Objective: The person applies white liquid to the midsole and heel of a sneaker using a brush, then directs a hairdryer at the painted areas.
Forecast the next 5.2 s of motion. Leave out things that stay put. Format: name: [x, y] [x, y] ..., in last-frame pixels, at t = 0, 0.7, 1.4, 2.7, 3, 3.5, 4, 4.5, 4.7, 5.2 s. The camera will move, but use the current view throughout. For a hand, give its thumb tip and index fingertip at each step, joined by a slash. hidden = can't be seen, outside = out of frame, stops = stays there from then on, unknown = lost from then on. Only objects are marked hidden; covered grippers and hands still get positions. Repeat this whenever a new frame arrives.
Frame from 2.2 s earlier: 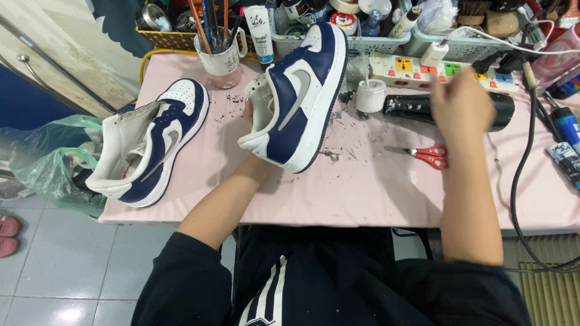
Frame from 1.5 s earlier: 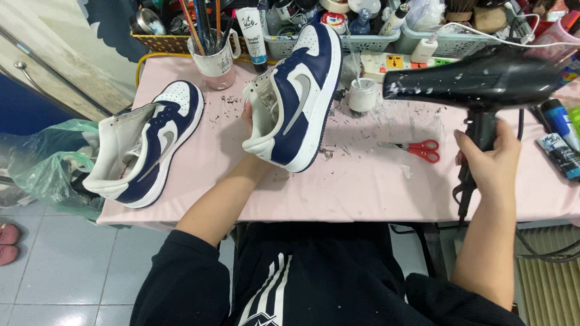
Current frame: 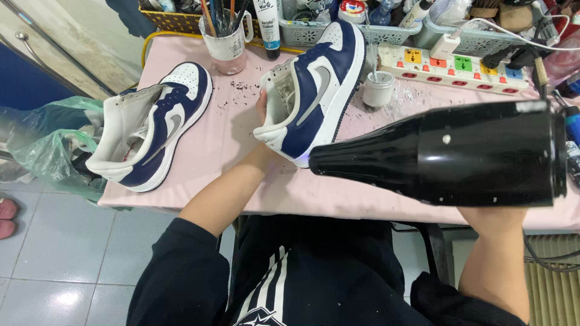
black hairdryer: [467, 156] [483, 147] [485, 146] [495, 155] [486, 164] [482, 163] [486, 157] [479, 159] [488, 155] [483, 160]
right hand: [447, 173]/[476, 150] [453, 168]/[483, 152] [461, 158]/[500, 143] [481, 168]/[554, 176] [486, 186]/[519, 159] [468, 182]/[517, 167] [471, 163]/[535, 158] [466, 173]/[527, 158] [466, 167]/[533, 154] [463, 171]/[524, 162]

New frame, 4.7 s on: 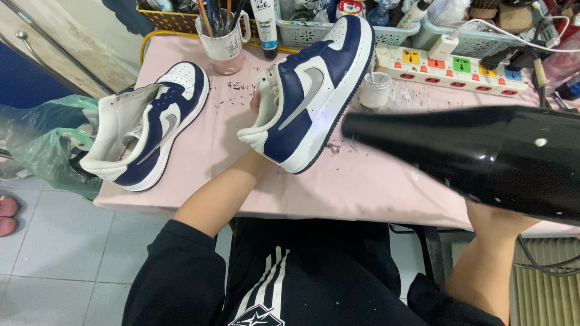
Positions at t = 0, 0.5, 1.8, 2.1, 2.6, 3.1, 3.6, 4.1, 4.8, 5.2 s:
navy and white sneaker: [308, 94] [310, 93] [308, 93] [308, 92] [314, 96] [322, 100] [323, 105] [239, 61] [258, 57] [251, 61]
black hairdryer: [485, 158] [480, 162] [487, 149] [487, 152] [499, 134] [510, 99] [470, 114] [469, 107] stops
long thin paintbrush: [372, 66] [372, 66] [372, 66] [372, 66] [372, 66] [372, 66] [372, 66] [372, 66] [340, 57] [315, 46]
left hand: [255, 86]/[307, 72] [255, 87]/[307, 74] [255, 85]/[307, 74] [254, 86]/[305, 73] [260, 86]/[312, 70] [242, 94]/[293, 76] [230, 97]/[286, 77] [156, 82]/[202, 41] [179, 71]/[225, 45] [175, 71]/[222, 48]
right hand: [464, 170]/[530, 157] [460, 174]/[522, 165] [461, 168]/[511, 152] [460, 164]/[515, 156] [482, 153]/[513, 154] [485, 140]/[496, 143] [459, 148]/[484, 143] [382, 96]/[385, 78] [359, 48]/[355, 47] [322, 54]/[320, 48]

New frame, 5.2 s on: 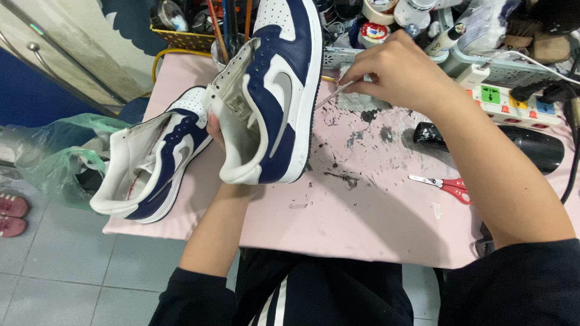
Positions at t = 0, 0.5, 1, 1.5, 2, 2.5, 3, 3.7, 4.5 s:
navy and white sneaker: [270, 95] [261, 101] [283, 102] [302, 113] [313, 120] stops
long thin paintbrush: [344, 88] [360, 102] [374, 116] [472, 120] [444, 176] [399, 220] [394, 236] [384, 261] [375, 265]
left hand: [189, 110]/[239, 80] [200, 107]/[249, 82] [224, 100]/[273, 80] [243, 107]/[294, 87] [254, 110]/[306, 99] [251, 116]/[301, 102] stops
right hand: [349, 92]/[347, 85] [314, 93]/[314, 90] [377, 96]/[382, 100] [525, 101]/[501, 124] [478, 156]/[474, 165] [418, 204]/[422, 213] [404, 216]/[401, 220] [392, 235]/[390, 236] [388, 242]/[397, 240]

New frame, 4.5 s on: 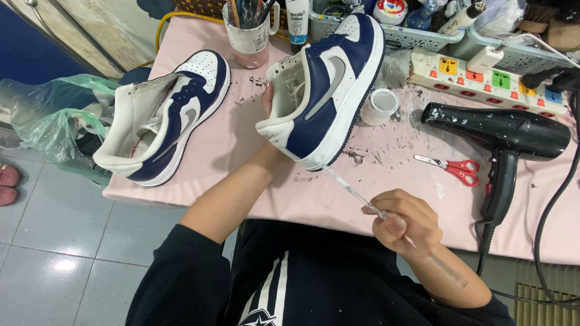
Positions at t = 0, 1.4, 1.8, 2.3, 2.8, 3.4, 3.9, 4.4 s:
long thin paintbrush: [391, 223] [420, 199] [422, 201] [414, 208] [403, 208] [418, 216] [444, 161] [437, 174]
right hand: [400, 209]/[410, 205] [433, 192]/[431, 193] [435, 187]/[442, 189] [426, 191]/[437, 196] [424, 196]/[423, 204] [423, 189]/[420, 194] [459, 151]/[462, 159] [454, 161]/[454, 168]

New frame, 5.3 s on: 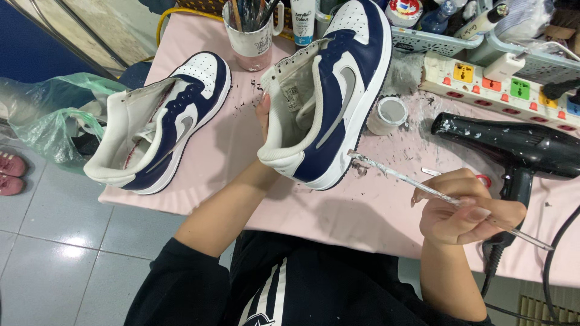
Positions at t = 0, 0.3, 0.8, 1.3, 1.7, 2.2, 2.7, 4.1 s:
long thin paintbrush: [449, 200] [442, 202] [438, 214] [442, 210] [441, 215] [437, 224] [443, 208] [431, 247]
right hand: [479, 212]/[476, 197] [472, 215]/[470, 198] [457, 224]/[464, 212] [464, 226]/[468, 211] [462, 222]/[470, 214] [461, 233]/[465, 219] [466, 207]/[469, 207] [452, 233]/[464, 243]

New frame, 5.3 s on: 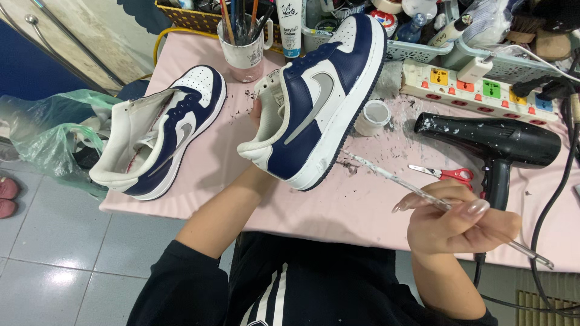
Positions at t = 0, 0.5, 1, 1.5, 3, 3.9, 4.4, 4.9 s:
long thin paintbrush: [446, 206] [386, 246] [414, 204] [476, 159] [481, 108] [450, 162] [433, 171] [430, 179]
left hand: [254, 95]/[306, 84] [253, 95]/[306, 85] [256, 97]/[309, 88] [258, 96]/[311, 82] [263, 90]/[323, 67] unknown
right hand: [476, 203]/[474, 204] [398, 243]/[384, 229] [429, 195]/[420, 201] [509, 158]/[506, 155] [488, 93]/[484, 108] [476, 161]/[474, 156] [452, 180]/[456, 167] [450, 189]/[452, 178]

